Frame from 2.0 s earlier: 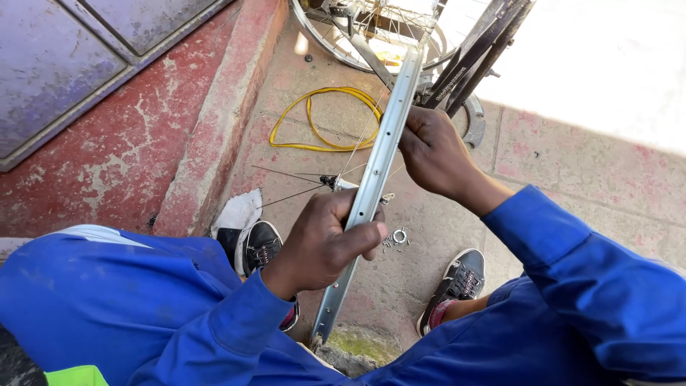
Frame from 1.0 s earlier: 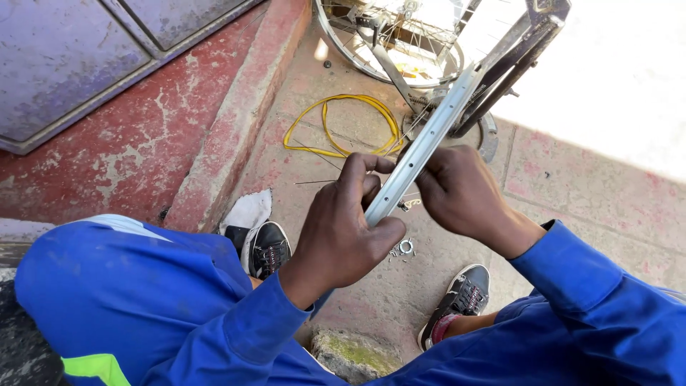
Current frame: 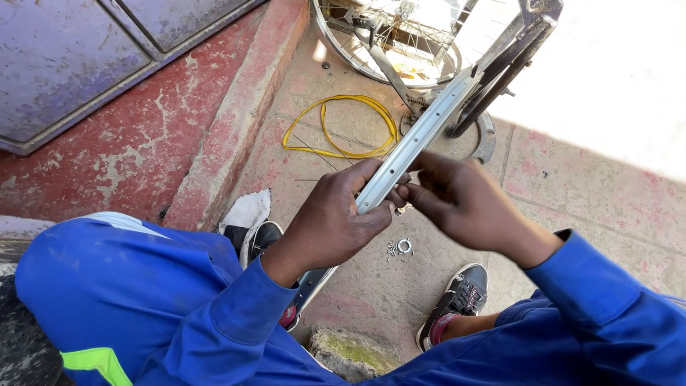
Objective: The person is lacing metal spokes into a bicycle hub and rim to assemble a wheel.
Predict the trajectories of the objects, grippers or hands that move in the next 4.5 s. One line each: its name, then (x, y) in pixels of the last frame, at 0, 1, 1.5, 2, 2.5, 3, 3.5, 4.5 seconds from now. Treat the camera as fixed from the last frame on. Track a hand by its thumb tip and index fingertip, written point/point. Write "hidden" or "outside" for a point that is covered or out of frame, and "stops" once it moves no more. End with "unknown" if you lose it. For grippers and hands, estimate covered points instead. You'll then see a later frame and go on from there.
silver bicycle wheel with hub and spokes: (384, 188) (386, 194) (392, 196) (390, 197) (392, 200) (396, 202) (405, 205) (397, 205)
left hand: (387, 212)/(395, 186) (388, 224)/(395, 195) (393, 230)/(394, 199) (388, 232)/(395, 202) (391, 235)/(400, 198) (409, 241)/(411, 193) (431, 244)/(421, 198) (433, 240)/(420, 195)
right hand: (405, 194)/(399, 180) (449, 197)/(438, 189) (439, 214)/(427, 209) (437, 219)/(425, 207) (459, 186)/(449, 175) (439, 194)/(438, 190) (440, 205)/(433, 200) (421, 194)/(434, 203)

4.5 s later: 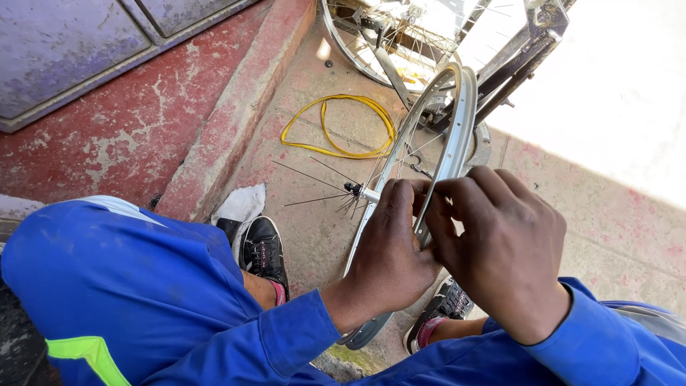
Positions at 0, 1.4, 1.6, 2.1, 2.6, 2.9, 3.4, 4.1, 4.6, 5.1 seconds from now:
silver bicycle wheel with hub and spokes: (409, 204) (390, 184) (386, 181) (386, 198) (396, 198) (393, 201) (394, 205) stops
left hand: (443, 241)/(433, 195) (367, 164)/(367, 165) (357, 142)/(357, 153) (323, 120)/(320, 142) (327, 119)/(321, 144) stops
right hand: (435, 194)/(448, 203) (382, 189)/(374, 197) (369, 175)/(369, 193) (353, 165)/(340, 163) (361, 161)/(361, 179) (362, 165)/(364, 184) (364, 167)/(368, 185) (365, 169)/(370, 190) (369, 163)/(377, 184) (366, 167)/(370, 186)

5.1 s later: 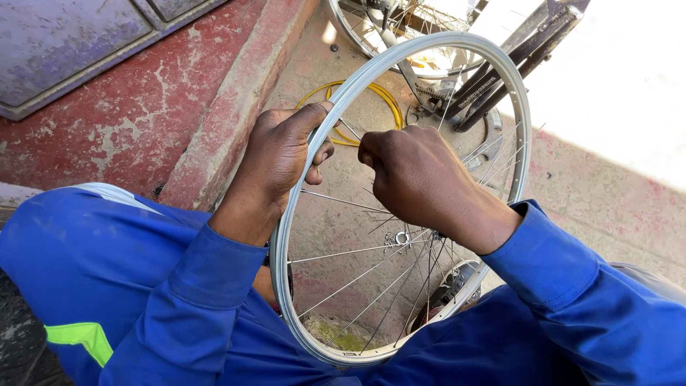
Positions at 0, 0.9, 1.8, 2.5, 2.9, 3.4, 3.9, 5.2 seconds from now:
silver bicycle wheel with hub and spokes: (401, 198) (402, 197) (397, 200) (375, 182) (363, 190) (367, 204) (377, 203) (378, 205)
left hand: (331, 106)/(324, 131) (331, 108)/(323, 131) (330, 111)/(323, 134) (357, 125)/(363, 146) (374, 148)/(385, 158) (389, 151)/(396, 165) (397, 167)/(403, 155) (396, 170)/(397, 163)
right hand: (369, 154)/(374, 174) (369, 153)/(375, 174) (368, 156)/(375, 177) (373, 163)/(374, 178) (378, 170)/(383, 192) (375, 176)/(397, 204) (390, 179)/(397, 195) (391, 189)/(409, 206)

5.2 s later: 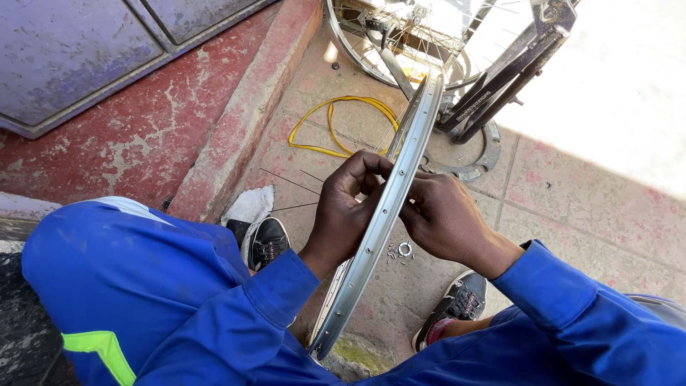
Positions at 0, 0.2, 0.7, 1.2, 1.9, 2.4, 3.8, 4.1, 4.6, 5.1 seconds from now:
silver bicycle wheel with hub and spokes: (377, 214) (376, 215) (378, 215) (377, 215) (376, 215) (375, 214) (378, 213) (382, 214) (381, 193) (449, 157)
left hand: (394, 181)/(395, 174) (392, 175)/(399, 175) (394, 185)/(398, 175) (395, 183)/(399, 176) (395, 180)/(403, 179) (394, 179)/(400, 175) (395, 171)/(404, 174) (401, 169)/(430, 166) (346, 123)/(390, 99) (347, 112)/(347, 74)
right hand: (390, 199)/(408, 215) (387, 200)/(406, 218) (393, 201)/(412, 217) (392, 199)/(411, 216) (391, 201)/(412, 217) (390, 200)/(415, 215) (397, 211)/(411, 215) (396, 218)/(401, 213) (390, 207)/(393, 210) (421, 187)/(432, 205)

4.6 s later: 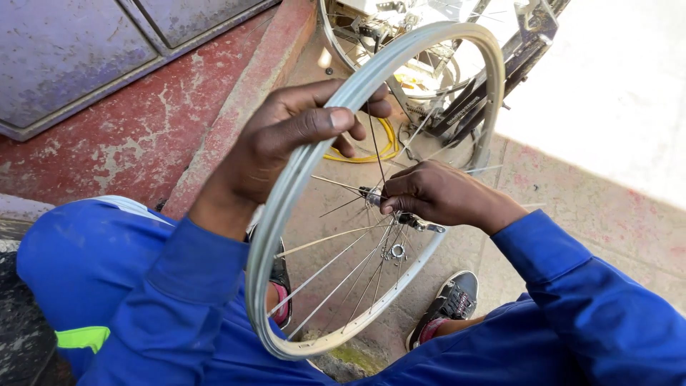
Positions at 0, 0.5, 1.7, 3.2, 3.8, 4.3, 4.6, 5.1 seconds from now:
silver bicycle wheel with hub and spokes: (375, 193) (441, 158) (411, 192) (396, 172) (393, 177) (390, 183) (385, 188) (387, 182)
left hand: (340, 123)/(382, 101) (342, 113)/(341, 77) (401, 212)/(393, 208) (407, 202)/(385, 207) (411, 203)/(386, 212) (409, 200)/(382, 213) (405, 204)/(379, 216) (402, 199)/(376, 214)
right hand: (385, 207)/(388, 211) (415, 187)/(426, 205) (435, 204)/(451, 205) (415, 224)/(403, 227) (407, 227)/(400, 235) (419, 229)/(420, 236) (448, 209)/(448, 208) (468, 145)/(473, 152)

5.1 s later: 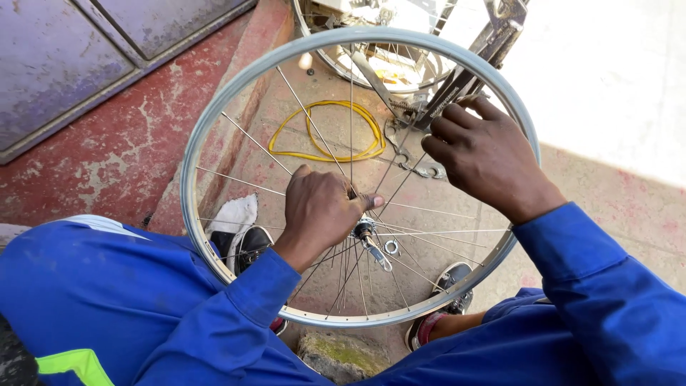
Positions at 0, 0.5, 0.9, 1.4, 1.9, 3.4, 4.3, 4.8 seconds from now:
silver bicycle wheel with hub and spokes: (360, 182) (360, 186) (358, 200) (348, 199) (365, 181) (384, 190) (400, 183) (424, 173)
left hand: (376, 198)/(352, 215) (372, 200)/(344, 220) (372, 207)/(340, 227) (377, 205)/(349, 216) (379, 194)/(350, 215) (369, 191)/(364, 221) (257, 129)/(255, 83) (243, 111)/(245, 76)
right hand: (437, 139)/(443, 145) (417, 159)/(428, 166) (395, 180)/(410, 183) (394, 175)/(384, 153) (388, 170)/(398, 165) (396, 159)/(403, 169) (343, 182)/(366, 184) (357, 180)/(386, 184)

